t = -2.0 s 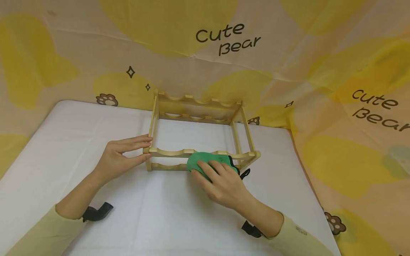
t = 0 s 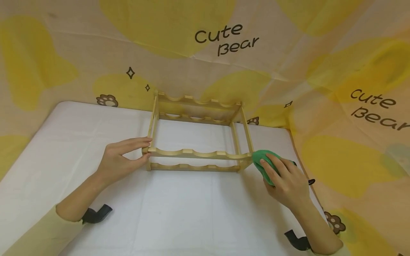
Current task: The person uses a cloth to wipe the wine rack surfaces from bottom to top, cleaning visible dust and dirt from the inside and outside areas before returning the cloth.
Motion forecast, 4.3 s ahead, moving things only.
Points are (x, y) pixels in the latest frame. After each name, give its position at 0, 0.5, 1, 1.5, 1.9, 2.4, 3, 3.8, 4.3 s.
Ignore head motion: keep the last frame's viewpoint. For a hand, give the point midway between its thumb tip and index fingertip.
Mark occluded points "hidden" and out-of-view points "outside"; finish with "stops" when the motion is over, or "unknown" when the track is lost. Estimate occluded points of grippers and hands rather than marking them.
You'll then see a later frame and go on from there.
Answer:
wooden wine rack: (198, 134) (197, 135) (199, 146) (201, 151) (200, 154) (197, 154) (204, 151) (207, 148) (207, 148)
green cloth: (270, 166) (279, 166) (281, 166) (282, 168) (284, 169) stops
left hand: (146, 152) (144, 152) (139, 146) (140, 132) (139, 122) (144, 109) (164, 98) (172, 133) (178, 180)
right hand: (262, 167) (273, 167) (275, 166) (276, 168) (278, 168) (279, 171) stops

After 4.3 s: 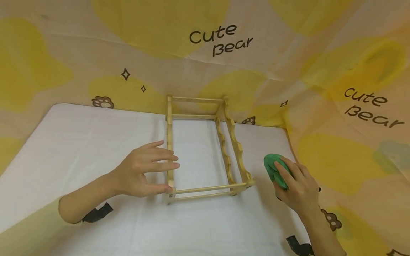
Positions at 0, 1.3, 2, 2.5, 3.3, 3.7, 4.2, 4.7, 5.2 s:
wooden wine rack: (203, 147) (197, 142) stops
green cloth: (279, 170) (268, 174) (255, 195) (236, 203) (224, 200) (212, 201) (195, 200) (178, 197) (185, 197)
left hand: (173, 179) (156, 180) (158, 181) (157, 181) stops
right hand: (274, 171) (265, 177) (252, 201) (229, 210) (214, 204) (202, 203) (184, 202) (166, 199) (170, 201)

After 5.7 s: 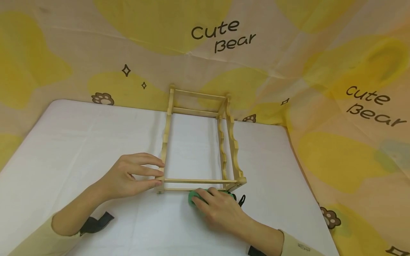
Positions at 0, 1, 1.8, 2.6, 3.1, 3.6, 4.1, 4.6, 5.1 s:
green cloth: (208, 198) (239, 199) (251, 195) (230, 194) (199, 192) (187, 191) (206, 190) (222, 191) (240, 195)
right hand: (198, 202) (230, 206) (244, 198) (220, 196) (189, 198) (173, 199) (194, 196) (210, 197) (231, 199)

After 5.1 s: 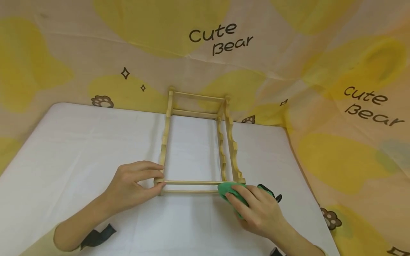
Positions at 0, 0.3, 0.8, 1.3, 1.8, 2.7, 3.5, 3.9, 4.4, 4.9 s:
wooden wine rack: (199, 144) (199, 144) (199, 144) (198, 145) (198, 154) (197, 155) (193, 147) (192, 145) stops
green cloth: (238, 196) (249, 197) (260, 198) (268, 188) (270, 180) (270, 178) stops
left hand: (160, 182) (161, 182) (161, 182) (155, 180) (145, 178) (138, 152) (140, 125) (137, 118) (137, 113) (139, 141)
right hand: (229, 200) (240, 200) (254, 198) (263, 190) (265, 182) (266, 177) (266, 174) stops

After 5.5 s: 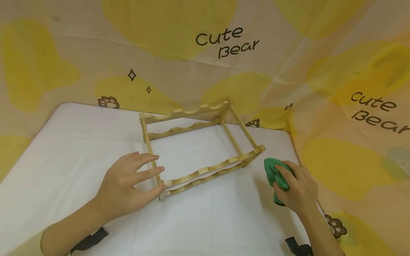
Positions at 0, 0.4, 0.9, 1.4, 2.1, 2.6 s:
green cloth: (279, 178) (279, 177) (278, 177) (279, 176) (285, 167) (282, 163)
left hand: (161, 177) (163, 184) (164, 188) (161, 187) (149, 173) (146, 166)
right hand: (276, 173) (277, 171) (276, 171) (277, 170) (283, 160) (282, 153)

